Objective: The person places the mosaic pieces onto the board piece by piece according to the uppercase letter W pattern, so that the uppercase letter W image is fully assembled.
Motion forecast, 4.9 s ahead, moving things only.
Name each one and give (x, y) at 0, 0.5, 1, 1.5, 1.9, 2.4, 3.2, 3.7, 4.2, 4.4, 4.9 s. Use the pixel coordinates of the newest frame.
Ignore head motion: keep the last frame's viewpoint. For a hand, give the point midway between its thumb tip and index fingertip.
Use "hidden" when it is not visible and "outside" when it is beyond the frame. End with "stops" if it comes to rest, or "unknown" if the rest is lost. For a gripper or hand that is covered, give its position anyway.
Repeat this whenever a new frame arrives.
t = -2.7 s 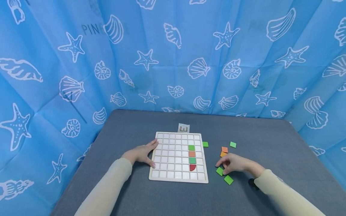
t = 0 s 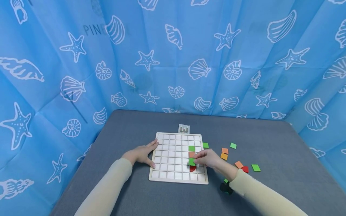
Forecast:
green square tile: (192, 162) (187, 166) stops
right hand: (196, 161) (192, 165) (190, 166) (191, 167) (193, 164) (203, 156) (226, 145) (229, 149) (229, 151) stops

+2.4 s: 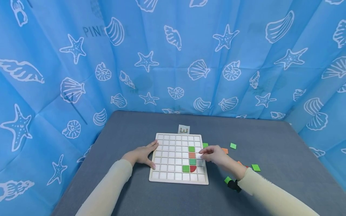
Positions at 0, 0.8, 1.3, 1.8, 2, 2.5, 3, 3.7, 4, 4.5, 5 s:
salmon orange square tile: (225, 151) (225, 151) (225, 151) (225, 151) (225, 152) (226, 152) (224, 149) (211, 143) (208, 143) (200, 146) (194, 147)
right hand: (203, 156) (226, 145) (228, 149) (229, 151) (229, 153) (230, 154) (229, 149) (215, 142) (211, 142) (205, 145) (198, 146)

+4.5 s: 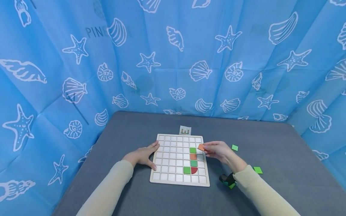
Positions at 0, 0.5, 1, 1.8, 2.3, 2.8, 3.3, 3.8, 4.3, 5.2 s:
salmon orange square tile: (202, 148) (195, 148) (188, 151) (181, 156) stops
right hand: (206, 146) (200, 147) (193, 150) (185, 154) (184, 154) (186, 152) (201, 146) (210, 144) (212, 146) (211, 148)

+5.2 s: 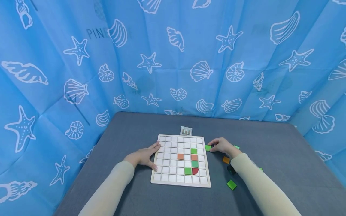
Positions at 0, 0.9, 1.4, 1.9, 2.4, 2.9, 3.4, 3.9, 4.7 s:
green square tile: (208, 148) (209, 148) (205, 148) (195, 152) (189, 159) (184, 162) (182, 163) stops
right hand: (212, 148) (212, 149) (208, 146) (200, 151) (193, 157) (188, 160) (186, 161) (185, 162) (188, 158)

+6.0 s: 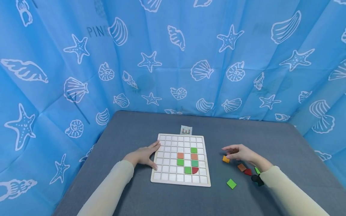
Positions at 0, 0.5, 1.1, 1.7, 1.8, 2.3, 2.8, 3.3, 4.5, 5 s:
yellow-orange square tile: (226, 159) (226, 159) (226, 159) (228, 158) (228, 158) (227, 154) (214, 155) (203, 159) (184, 169) (181, 169)
right hand: (228, 154) (229, 157) (228, 158) (232, 160) (232, 159) (230, 156) (218, 155) (207, 159) (188, 167) (184, 167)

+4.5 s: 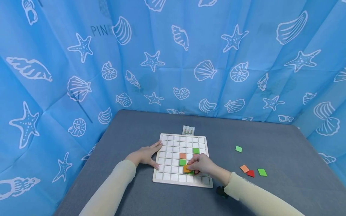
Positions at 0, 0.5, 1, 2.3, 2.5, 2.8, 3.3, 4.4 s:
green square tile: (234, 185) (234, 185) (234, 185) (234, 185) (234, 185) (234, 185) (234, 185) (230, 175)
right hand: (190, 168) (186, 168) (186, 168) (223, 163) (231, 170) (235, 179) (236, 185) (235, 175)

